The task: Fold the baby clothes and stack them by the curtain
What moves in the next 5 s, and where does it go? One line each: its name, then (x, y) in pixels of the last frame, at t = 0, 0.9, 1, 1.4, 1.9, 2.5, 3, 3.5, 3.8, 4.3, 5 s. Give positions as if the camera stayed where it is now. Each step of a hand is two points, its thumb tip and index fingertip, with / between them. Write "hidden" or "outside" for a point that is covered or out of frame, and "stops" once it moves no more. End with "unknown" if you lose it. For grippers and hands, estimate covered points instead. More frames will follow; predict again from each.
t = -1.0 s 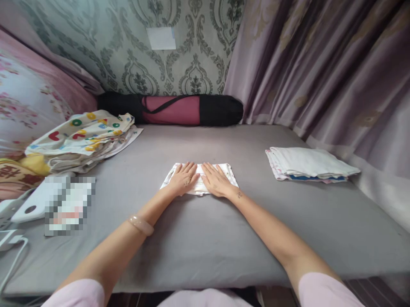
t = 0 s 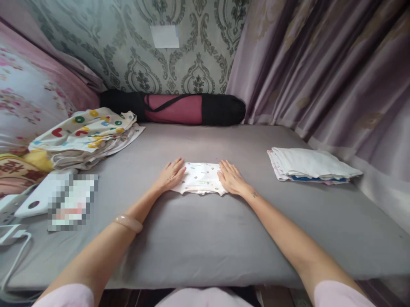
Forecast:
folded white baby garment with small prints: (201, 177) (201, 177) (201, 177) (201, 177) (201, 177) (203, 179) (218, 172) (314, 158) (325, 156) (318, 161) (319, 164)
left hand: (184, 168)/(185, 161) (165, 158)/(172, 156) (165, 157)/(172, 156) (163, 157)/(170, 156) (173, 163)/(174, 159) unknown
right hand: (219, 173)/(220, 164) (178, 173)/(183, 162) (177, 174)/(183, 162) (168, 174)/(172, 163) (205, 169)/(202, 159) (228, 174)/(231, 179) (238, 178)/(239, 172) (340, 164)/(337, 156) (355, 156)/(350, 150) (352, 163)/(344, 158) (321, 155)/(320, 155)

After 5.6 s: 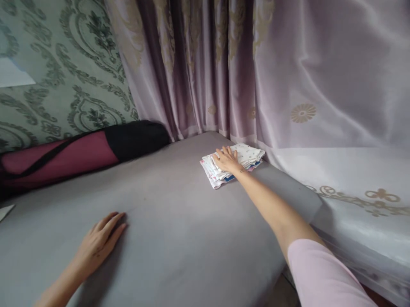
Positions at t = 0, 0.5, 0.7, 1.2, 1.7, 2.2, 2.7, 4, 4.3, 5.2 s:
baby shirt with colorful letters: outside outside outside outside outside outside outside outside outside (48, 225)
left hand: (122, 227)/(125, 215) (100, 248)/(104, 227) (100, 247)/(104, 227) (101, 246)/(105, 227) (101, 242)/(106, 225) outside outside (37, 258)/(55, 248) outside outside
right hand: (215, 155)/(218, 150) (213, 158)/(217, 153) (212, 155)/(215, 151) (143, 209)/(148, 197) (122, 232)/(126, 215) (121, 231)/(126, 214) (121, 231)/(126, 214) (35, 274)/(49, 255) (53, 242)/(72, 234) (58, 223)/(86, 201)

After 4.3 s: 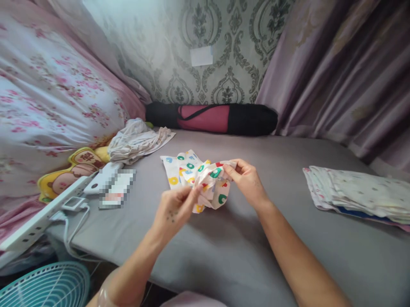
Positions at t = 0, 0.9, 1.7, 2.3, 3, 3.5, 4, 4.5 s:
baby shirt with colorful letters: (197, 181) (225, 154) (225, 163) (230, 178) (236, 182) (235, 189) (234, 186) (234, 183)
left hand: (201, 188)/(194, 206) (201, 151)/(200, 147) (225, 134)/(219, 135) (221, 148)/(220, 150) (225, 163)/(229, 158) (230, 162)/(232, 156) (230, 156)/(231, 153) (229, 169)/(228, 171)
right hand: (223, 164)/(224, 166) (248, 156)/(253, 152) (259, 149)/(256, 155) (252, 157)/(246, 159) (253, 163)/(250, 163) (261, 154)/(253, 161) (252, 166)/(251, 168) (258, 156)/(254, 158)

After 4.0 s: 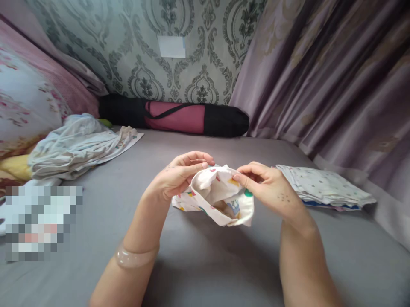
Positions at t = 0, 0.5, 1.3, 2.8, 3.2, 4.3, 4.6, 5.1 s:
baby shirt with colorful letters: (216, 196) (216, 194) (215, 183) (212, 191) (211, 190) (214, 193) (221, 196) (208, 198)
left hand: (211, 167)/(212, 162) (211, 183)/(210, 184) (205, 175)/(204, 164) (187, 162)/(183, 160) (186, 161)/(184, 157) (188, 173)/(185, 168) (188, 174)/(184, 166) (142, 105)/(148, 122)
right hand: (235, 176)/(233, 177) (241, 165)/(236, 167) (240, 156)/(237, 155) (250, 181)/(244, 181) (243, 175)/(236, 174) (248, 171)/(242, 169) (264, 169)/(255, 165) (339, 142)/(284, 135)

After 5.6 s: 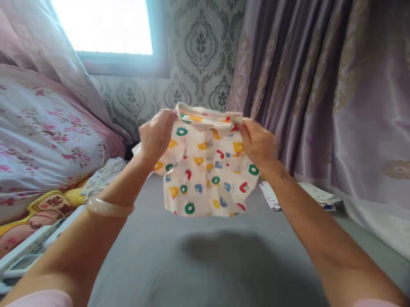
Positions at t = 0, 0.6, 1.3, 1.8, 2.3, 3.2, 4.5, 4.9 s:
baby shirt with colorful letters: (206, 167) (215, 171) (209, 157) (216, 163) (213, 175) (206, 235) (202, 222) (202, 222)
left hand: (182, 137)/(181, 140) (190, 143)/(187, 145) (195, 132)/(192, 135) (197, 128)/(195, 127) (159, 113)/(160, 104) (190, 185)/(188, 186) (192, 177)/(191, 178) (183, 176)/(179, 182)
right hand: (227, 137)/(228, 139) (231, 144)/(228, 149) (230, 137)/(229, 139) (239, 132)/(236, 132) (265, 124)/(261, 117) (216, 186)/(215, 186) (212, 178)/(213, 179) (224, 176)/(225, 183)

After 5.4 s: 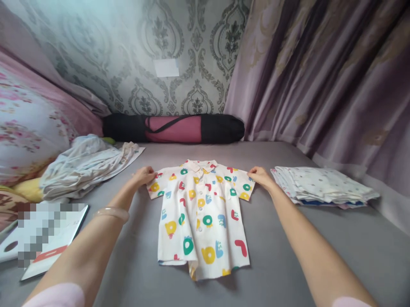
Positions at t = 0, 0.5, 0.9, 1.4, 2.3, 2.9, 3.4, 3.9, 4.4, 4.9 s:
left hand: (157, 172)/(154, 175) (161, 166)/(163, 166) (183, 166)/(180, 168) (180, 164)/(178, 165) (162, 232)/(151, 252) (141, 244)/(133, 244) (137, 258)/(137, 255) unknown
right hand: (248, 174)/(248, 176) (242, 169)/(239, 170) (221, 167)/(221, 167) (222, 165)/(223, 165) (240, 241)/(248, 249) (245, 242)/(244, 227) (256, 256)/(247, 253) (261, 259)/(251, 257) (218, 214)/(221, 196) (216, 213)/(220, 195)

